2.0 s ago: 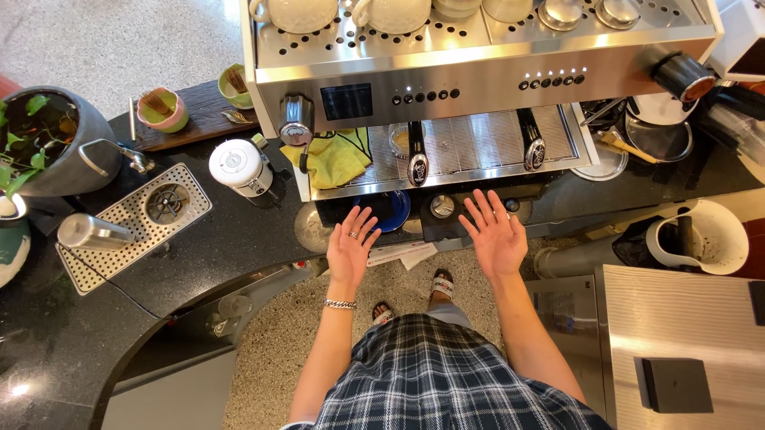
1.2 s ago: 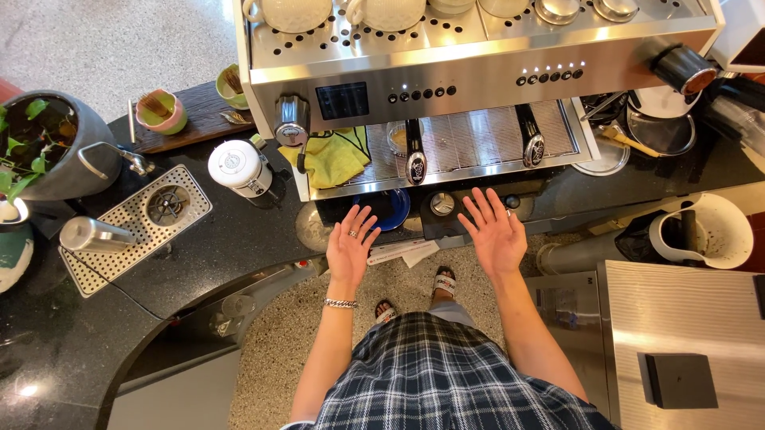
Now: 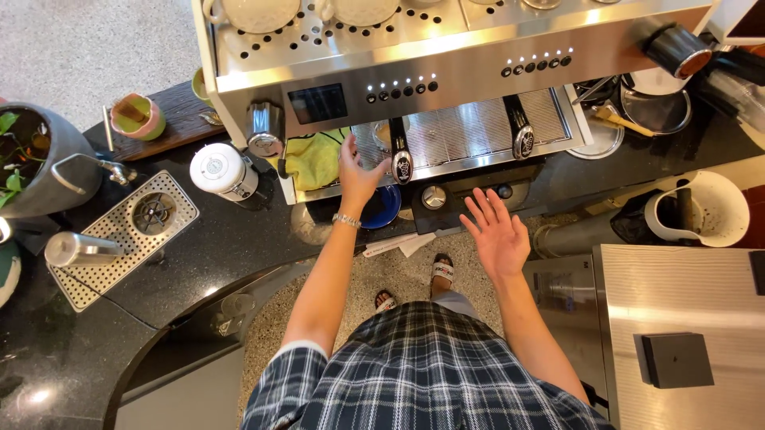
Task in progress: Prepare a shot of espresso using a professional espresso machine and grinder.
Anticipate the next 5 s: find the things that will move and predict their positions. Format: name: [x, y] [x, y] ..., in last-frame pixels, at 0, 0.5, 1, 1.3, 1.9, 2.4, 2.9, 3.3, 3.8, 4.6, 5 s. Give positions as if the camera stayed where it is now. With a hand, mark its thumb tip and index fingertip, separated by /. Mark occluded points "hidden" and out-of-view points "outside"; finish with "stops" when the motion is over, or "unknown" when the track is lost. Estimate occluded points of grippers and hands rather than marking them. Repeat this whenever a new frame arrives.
small clear espresso glass: [384, 135] [379, 138] [379, 134] [380, 134] [383, 134] [377, 149] [352, 235] [446, 264] [681, 346] outside outside
left hand: [386, 159]/[353, 134] [408, 146]/[369, 120] [407, 139]/[377, 122] [405, 135]/[374, 122] [409, 132]/[381, 118] [396, 156]/[363, 134] [370, 240]/[329, 222] [448, 279]/[426, 244] [650, 354]/[659, 313] outside outside
right hand: [517, 215]/[489, 190] [531, 217]/[503, 192] [536, 209]/[506, 185] [535, 206]/[504, 184] [534, 202]/[501, 181] [520, 194]/[489, 177] [447, 183]/[431, 180] [529, 235]/[515, 231] outside outside outside

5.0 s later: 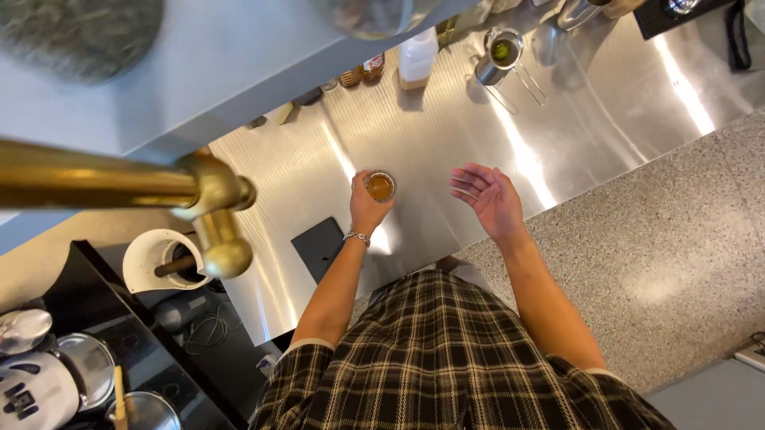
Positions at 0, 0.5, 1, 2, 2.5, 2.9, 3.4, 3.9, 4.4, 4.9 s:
small clear espresso glass: [380, 186] [422, 74] outside outside hidden hidden hidden outside outside [495, 33]
left hand: [394, 195]/[369, 171] [442, 85]/[408, 58] outside outside outside outside outside outside outside [515, 57]/[480, 5]
right hand: [499, 167]/[467, 165] outside outside outside outside outside outside outside outside [585, 88]/[586, 105]

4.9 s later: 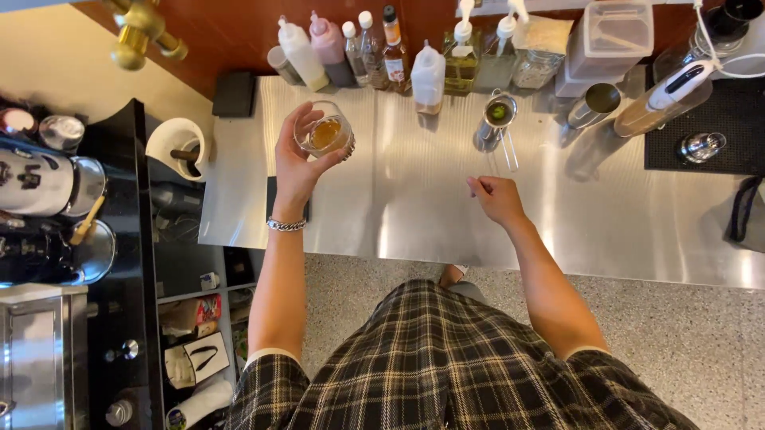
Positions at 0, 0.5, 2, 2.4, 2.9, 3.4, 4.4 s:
small clear espresso glass: [324, 130] [330, 180] [342, 195] [343, 199] [340, 202] [309, 258] outside
left hand: [344, 155]/[311, 103] [353, 197]/[311, 154] [366, 213]/[325, 169] [367, 216]/[327, 172] [365, 220]/[324, 177] [338, 268]/[289, 238] outside
right hand: [469, 180]/[474, 194] [483, 226]/[491, 238] [488, 233]/[493, 242] [487, 232]/[492, 242] [484, 232]/[490, 242] [461, 245]/[466, 252] [304, 415]/[324, 409]

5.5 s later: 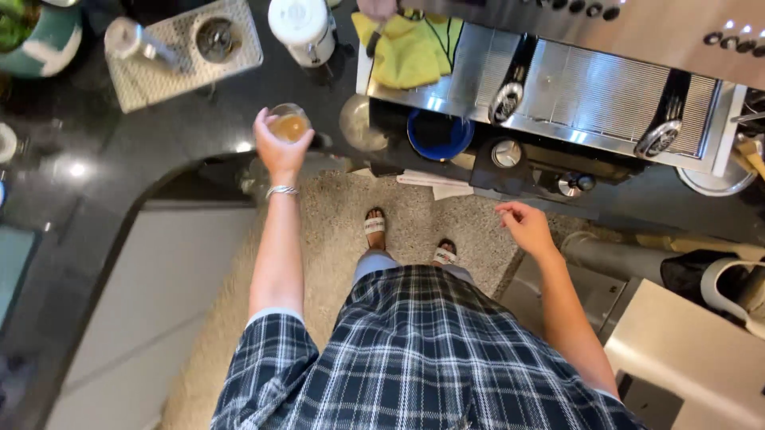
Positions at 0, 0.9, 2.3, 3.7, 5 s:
small clear espresso glass: [287, 125] [225, 115] stops
black-handled portafilter: [516, 74] [466, 84] [748, 298] [753, 272] outside
left hand: [309, 133]/[266, 113] [254, 141]/[202, 133] [394, 232]/[390, 216] [416, 236]/[418, 239] [444, 246]/[438, 246]
right hand: [504, 216]/[497, 211] [483, 50]/[472, 68] [738, 289]/[728, 288] [738, 254]/[727, 260] outside

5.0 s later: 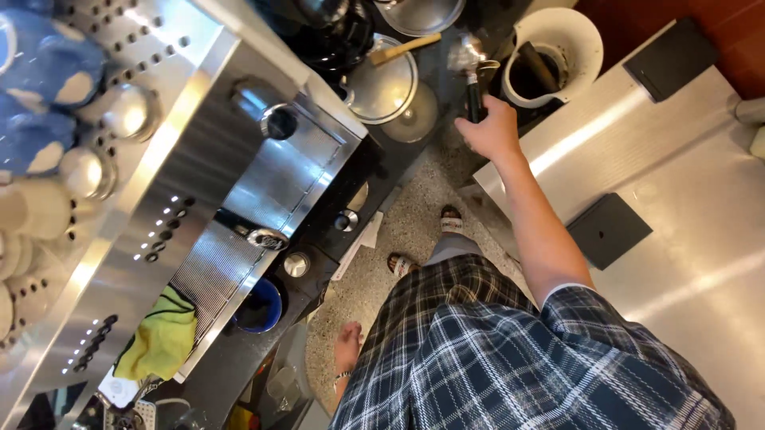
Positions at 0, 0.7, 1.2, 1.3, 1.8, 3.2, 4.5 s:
black-handled portafilter: [472, 81] [372, 46] [376, 37] [376, 37] [367, 30] [356, 30] [414, 49]
left hand: [357, 325]/[358, 324] [375, 310]/[378, 308] [361, 308]/[363, 307] [361, 310]/[364, 308] [366, 311]/[369, 309] [364, 295]/[363, 295] [360, 164]/[371, 138]
right hand: [458, 118]/[468, 111] [381, 55]/[378, 56] outside outside [381, 51]/[389, 47] [381, 58]/[391, 51] [528, 95]/[518, 99]

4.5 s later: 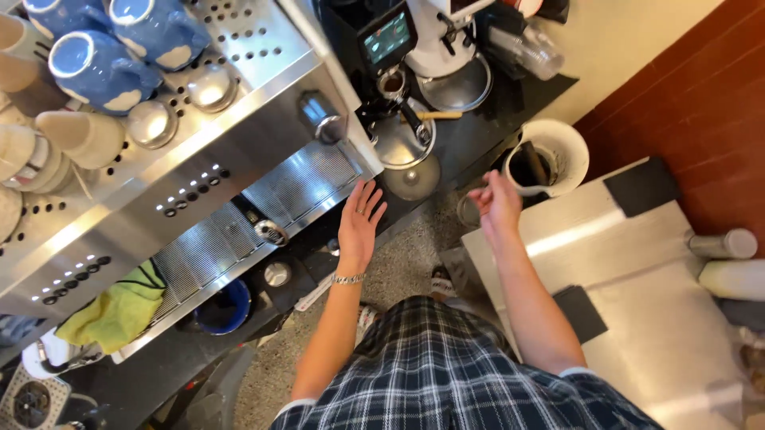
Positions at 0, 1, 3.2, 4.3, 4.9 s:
clear patterned glass tumbler: hidden hidden hidden [420, 202] [308, 342]
left hand: [349, 200]/[362, 182] [458, 419]/[533, 411] [459, 374]/[472, 358] [440, 223]/[414, 185] [331, 332]/[296, 335]
right hand: [497, 175]/[489, 176] [526, 166]/[497, 168] outside [434, 220]/[425, 178] [410, 110]/[413, 95]

